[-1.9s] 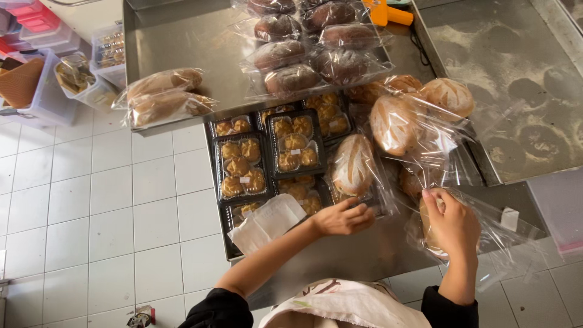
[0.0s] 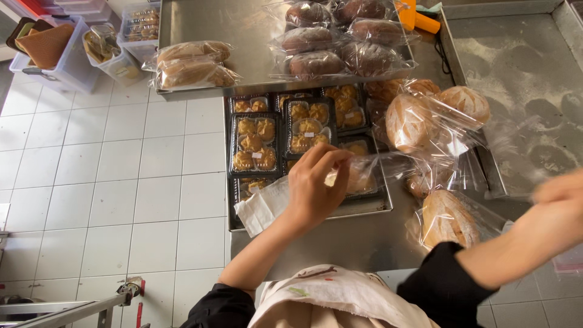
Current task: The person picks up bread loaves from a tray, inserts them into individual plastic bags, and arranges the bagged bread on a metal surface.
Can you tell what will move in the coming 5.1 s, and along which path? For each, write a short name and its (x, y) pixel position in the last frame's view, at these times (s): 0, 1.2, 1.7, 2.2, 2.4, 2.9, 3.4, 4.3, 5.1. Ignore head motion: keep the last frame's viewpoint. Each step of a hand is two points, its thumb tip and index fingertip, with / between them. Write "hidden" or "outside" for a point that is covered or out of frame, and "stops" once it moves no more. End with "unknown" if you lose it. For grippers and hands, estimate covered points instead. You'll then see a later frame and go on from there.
oval golden bread loaf in clear bag: (351, 179) (363, 187) (360, 202) (369, 215) (403, 199) (386, 216) (390, 219) (332, 184) (333, 188)
left hand: (345, 160)/(347, 151) (326, 153)/(338, 151) (318, 211)/(323, 175) (272, 203)/(298, 184) (297, 191)/(307, 158) (336, 211)/(348, 196) (335, 210)/(340, 207) (298, 204)/(297, 209) (302, 207)/(293, 197)

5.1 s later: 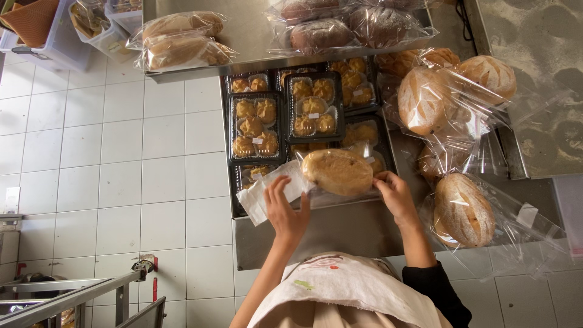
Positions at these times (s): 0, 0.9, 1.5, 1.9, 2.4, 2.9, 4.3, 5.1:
oval golden bread loaf in clear bag: (337, 172) outside (170, 2) stops
oval golden bread loaf in clear bag: (423, 100) (423, 100) (423, 100) (405, 126) (361, 154) (353, 182) (356, 185) (376, 197)
left hand: (305, 192)/(296, 182) outside outside (397, 163)/(401, 121) (356, 163)/(341, 136) (319, 154)/(315, 137) (327, 161)/(328, 145) (372, 203)/(374, 181)
right hand: (375, 180)/(372, 182) (397, 189)/(391, 190) (446, 151)/(466, 145) (418, 114)/(425, 128) (389, 127)/(402, 124) (366, 150)/(366, 143) (346, 137)/(347, 126) (354, 223)/(370, 215)

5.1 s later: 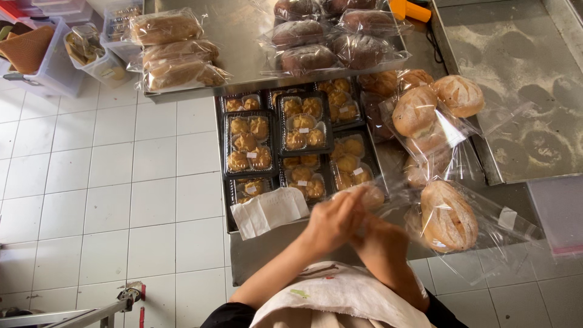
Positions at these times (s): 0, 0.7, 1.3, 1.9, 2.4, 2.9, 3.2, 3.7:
oval golden bread loaf in clear bag: (363, 200) (383, 216) (372, 210) (350, 210) (327, 162) (323, 165) (316, 178) (315, 179)
left hand: (360, 206)/(361, 185) (332, 164)/(347, 155) (331, 170)/(349, 176) (291, 189)/(299, 185) (283, 153)/(287, 154) (279, 158)/(279, 161) (281, 191)/(282, 195) (281, 198)/(284, 202)
right hand: (344, 228)/(359, 220) (401, 211)/(402, 205) (435, 193)/(422, 191) (421, 201)/(413, 198) (380, 152)/(377, 154) (378, 154)/(376, 157) (364, 180)/(364, 186) (437, 182)/(447, 180)

